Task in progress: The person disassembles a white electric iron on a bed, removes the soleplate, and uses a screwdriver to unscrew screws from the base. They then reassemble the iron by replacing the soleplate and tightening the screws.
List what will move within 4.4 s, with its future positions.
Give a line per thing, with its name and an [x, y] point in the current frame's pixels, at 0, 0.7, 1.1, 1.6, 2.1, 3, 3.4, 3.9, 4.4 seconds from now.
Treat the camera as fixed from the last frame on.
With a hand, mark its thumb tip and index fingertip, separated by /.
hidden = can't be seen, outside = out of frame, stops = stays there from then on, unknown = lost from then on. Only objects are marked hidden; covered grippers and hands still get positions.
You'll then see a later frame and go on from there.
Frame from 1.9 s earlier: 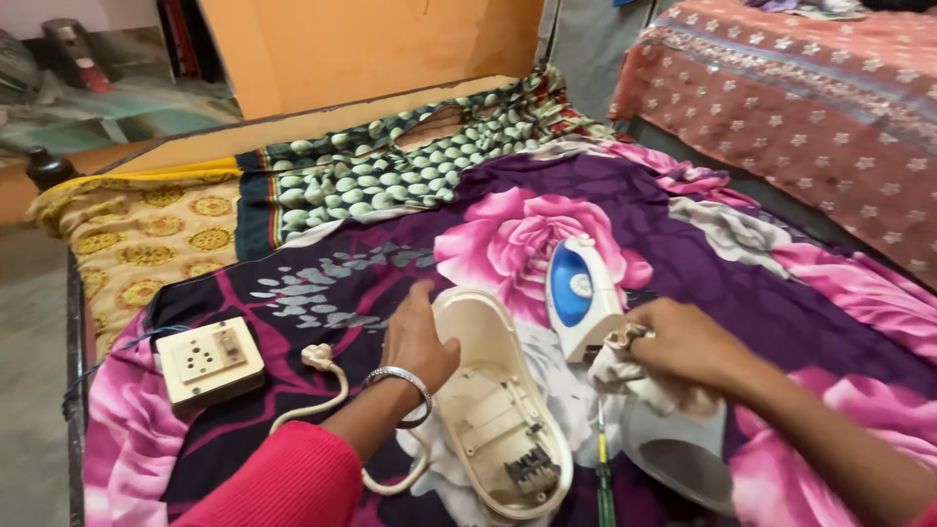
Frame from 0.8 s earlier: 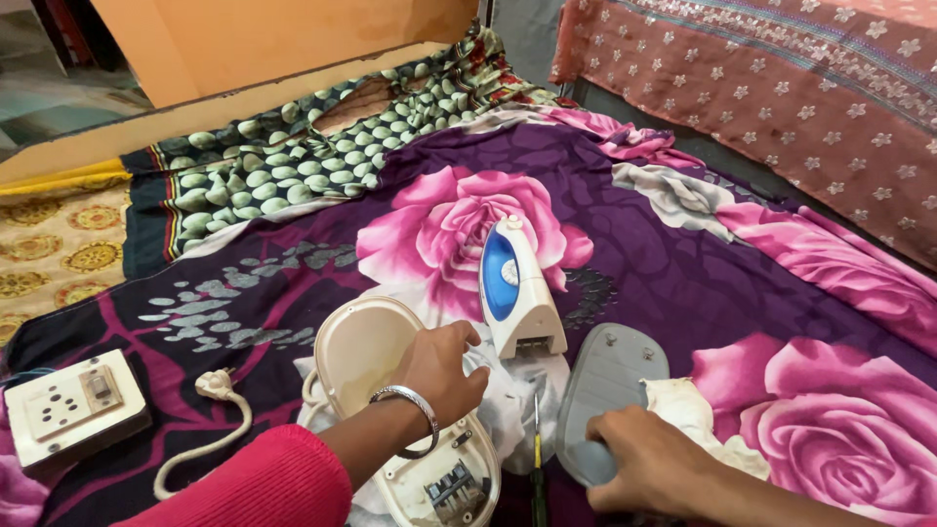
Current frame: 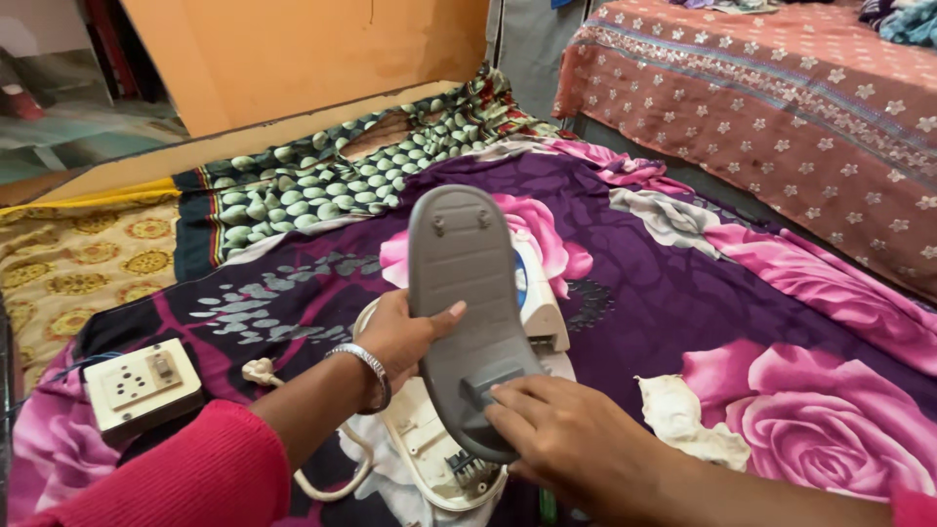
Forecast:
cream iron base housing with cord: [427, 436] [437, 460] [408, 479] [401, 471] [367, 360] [363, 361] [379, 455] [381, 437] [378, 413]
gray iron cover plate: [471, 322] [393, 321] [389, 365] [397, 382] [404, 400] [396, 400] [377, 398] [383, 387] [383, 379]
left hand: [462, 306]/[465, 302] [388, 318]/[384, 310] [388, 355]/[388, 350] [397, 368]/[393, 367] [400, 392]/[398, 391] [399, 392]/[396, 393] [359, 361]/[322, 349] [358, 335]/[355, 322] [357, 330]/[349, 331]
right hand: [521, 471]/[489, 409] [436, 490]/[464, 416] [416, 489]/[445, 424] [433, 487]/[471, 408] [436, 502]/[482, 432] [414, 497]/[465, 423] [403, 499]/[451, 420] [399, 488]/[450, 400] [398, 478]/[448, 396]

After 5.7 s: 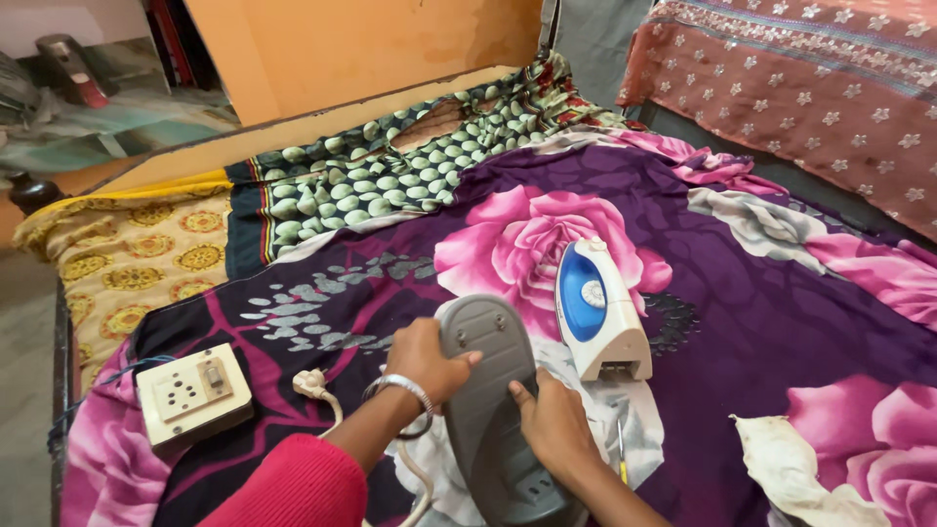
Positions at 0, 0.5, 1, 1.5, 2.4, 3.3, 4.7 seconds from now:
cream iron base housing with cord: [457, 410] [479, 416] [506, 335] [470, 401] [470, 411] [471, 413] [501, 400]
gray iron cover plate: [498, 410] [529, 393] hidden hidden hidden hidden hidden
left hand: [478, 358]/[447, 344] [510, 332]/[485, 312] [511, 273]/[470, 272] [455, 323]/[448, 344] [516, 379]/[420, 284] [511, 358]/[420, 297] [545, 372]/[465, 296]
right hand: [509, 380]/[536, 370] [466, 468]/[524, 376] [499, 421]/[538, 352] [480, 488]/[493, 388] [423, 464]/[504, 338] [584, 415]/[572, 392] [503, 301]/[542, 270]

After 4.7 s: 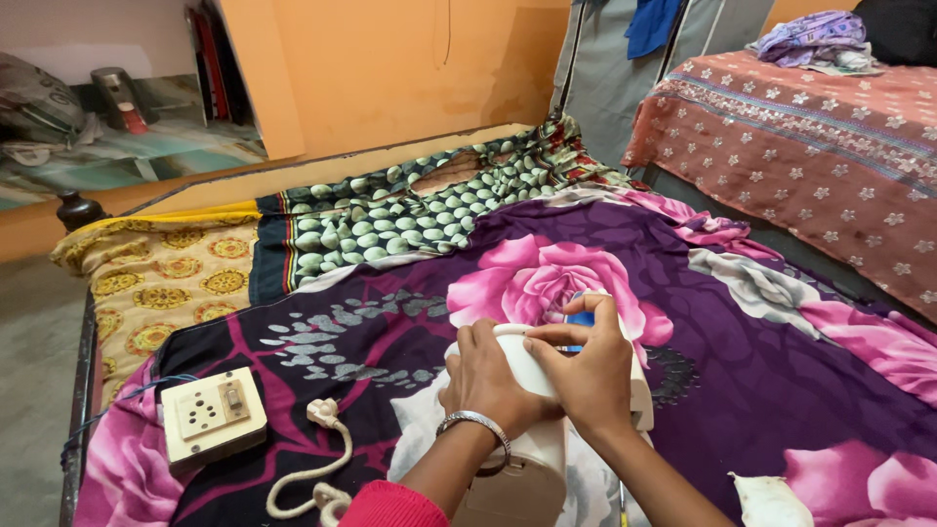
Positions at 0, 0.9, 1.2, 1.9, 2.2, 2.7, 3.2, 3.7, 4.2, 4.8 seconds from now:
cream iron base housing with cord: [524, 439] [524, 449] [526, 448] [523, 451] [524, 450] [526, 453] [515, 460] [508, 465] [508, 457] [515, 474]
green and yellow screwdriver: [622, 509] [622, 509] [622, 509] [622, 509] [622, 509] [622, 509] [622, 509] [635, 491] [589, 429] [606, 458]
left hand: [569, 412]/[492, 333] [569, 415]/[494, 334] [571, 415]/[499, 334] [571, 418]/[500, 334] [572, 416]/[500, 335] [573, 419]/[503, 336] [566, 416]/[493, 332] [560, 414]/[508, 320] [557, 410]/[502, 318] [592, 458]/[485, 326]
right hand: [531, 340]/[569, 313] [528, 338]/[571, 309] [536, 348]/[547, 322] [535, 343]/[534, 330] [534, 343]/[532, 330] [534, 341]/[531, 332] [607, 469]/[616, 467] [627, 465]/[618, 462] [575, 445]/[576, 419] [564, 456]/[576, 456]

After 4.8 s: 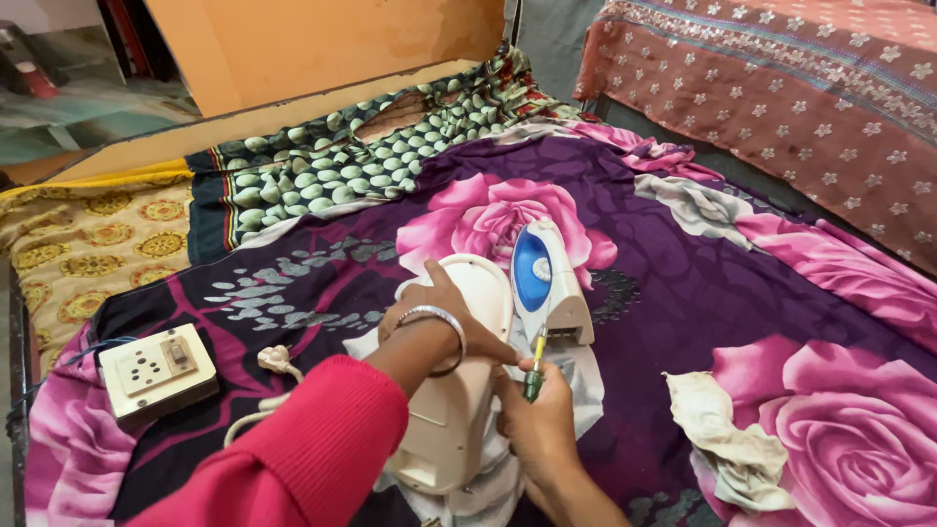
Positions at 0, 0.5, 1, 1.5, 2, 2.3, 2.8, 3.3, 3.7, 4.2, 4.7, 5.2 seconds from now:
cream iron base housing with cord: [451, 388] [448, 405] [410, 410] [389, 410] [350, 423] [363, 444] [364, 443] [350, 434] [362, 440] stops
green and yellow screwdriver: [536, 366] [527, 420] [484, 450] [457, 447] [511, 397] [524, 385] [478, 353] [542, 379] [559, 407] [530, 420] [517, 420] hidden
left hand: [518, 365]/[417, 259] [490, 410]/[454, 281] [421, 448]/[426, 323] [403, 451]/[415, 319] [409, 480]/[446, 357] [446, 430]/[452, 403] [453, 437]/[454, 415] [452, 455]/[460, 431] [438, 484]/[454, 425] [432, 488]/[450, 427] [431, 491]/[450, 431] [440, 475]/[455, 426]
right hand: [498, 369]/[512, 369] [497, 430]/[499, 436] [462, 462]/[472, 454] [456, 466]/[466, 454] [506, 408]/[510, 402] [522, 406]/[529, 398] [472, 372]/[479, 359] [565, 400]/[557, 382] [583, 427]/[563, 396] [558, 432]/[543, 423] [552, 418]/[549, 416] [495, 423]/[503, 422]

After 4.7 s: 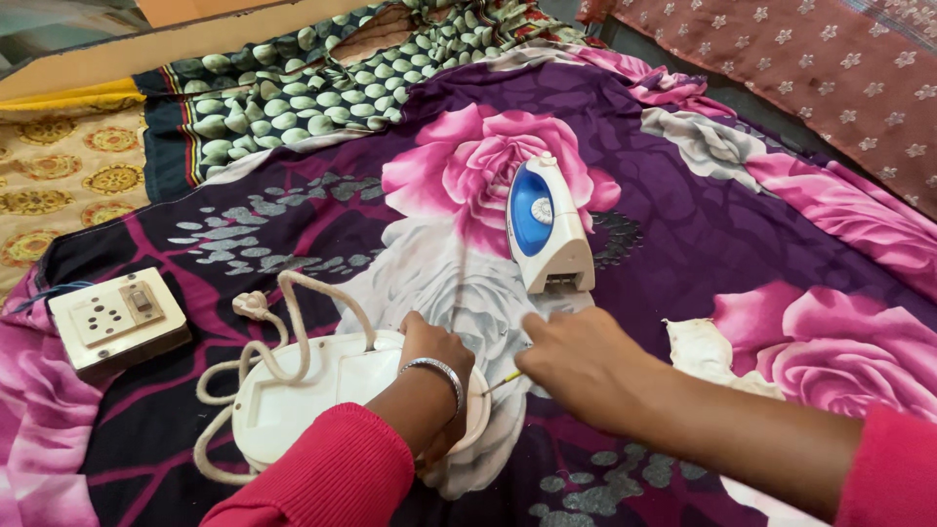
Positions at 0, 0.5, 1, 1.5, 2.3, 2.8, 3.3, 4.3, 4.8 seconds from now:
green and yellow screwdriver: [512, 378] hidden hidden hidden hidden hidden [488, 388] hidden hidden
left hand: [422, 443]/[441, 383] [431, 426]/[445, 377] [437, 419]/[448, 376] [437, 419]/[446, 376] [440, 414]/[445, 377] [437, 418]/[445, 376] [426, 430]/[441, 380] [436, 415]/[445, 373] [432, 419]/[443, 376]
right hand: [548, 373]/[545, 370] [488, 377]/[496, 377] [502, 380]/[510, 383] [499, 376]/[497, 369] [499, 390]/[507, 394] [513, 389]/[502, 376] [508, 376]/[482, 351] [513, 397]/[513, 397] [507, 384]/[510, 377]

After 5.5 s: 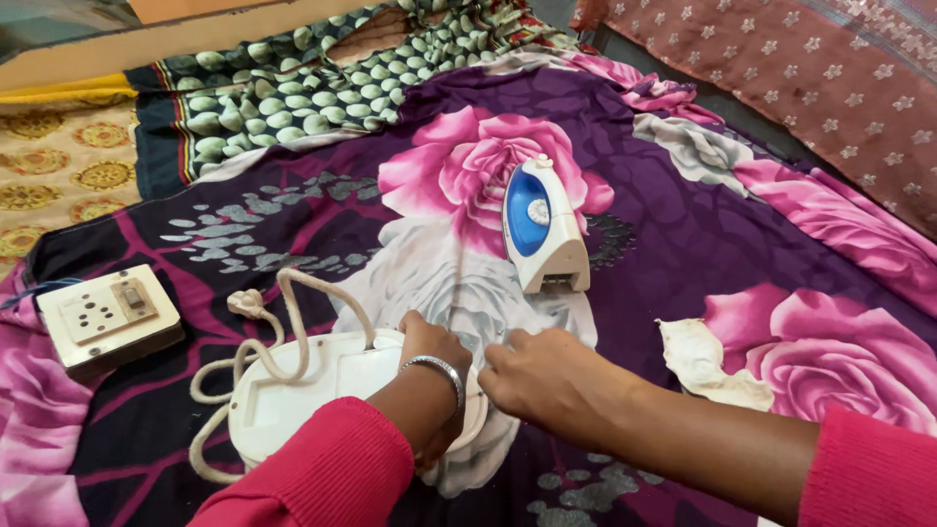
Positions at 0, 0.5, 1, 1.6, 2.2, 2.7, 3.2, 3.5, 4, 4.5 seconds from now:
cream iron base housing with cord: [346, 388] [342, 387] [345, 387] [342, 388] [343, 391] [367, 414] [363, 413] [360, 416] [373, 409] [423, 401]
green and yellow screwdriver: hidden [485, 387] hidden hidden hidden hidden hidden hidden [584, 322] [553, 332]
left hand: [430, 429]/[443, 375] [421, 443]/[437, 378] [426, 432]/[441, 373] [417, 441]/[436, 381] [413, 449]/[436, 382] [425, 437]/[410, 377] [421, 433]/[408, 379] [422, 437]/[410, 380] [407, 448]/[414, 367] [470, 418]/[447, 354]
right hand: [523, 390]/[512, 378] [514, 384]/[518, 377] [517, 393]/[526, 389] [495, 368]/[494, 350] [489, 379]/[475, 367] [485, 389]/[504, 393] [483, 365]/[485, 363] [482, 371]/[482, 372] [602, 324]/[605, 318] [539, 365]/[541, 353]

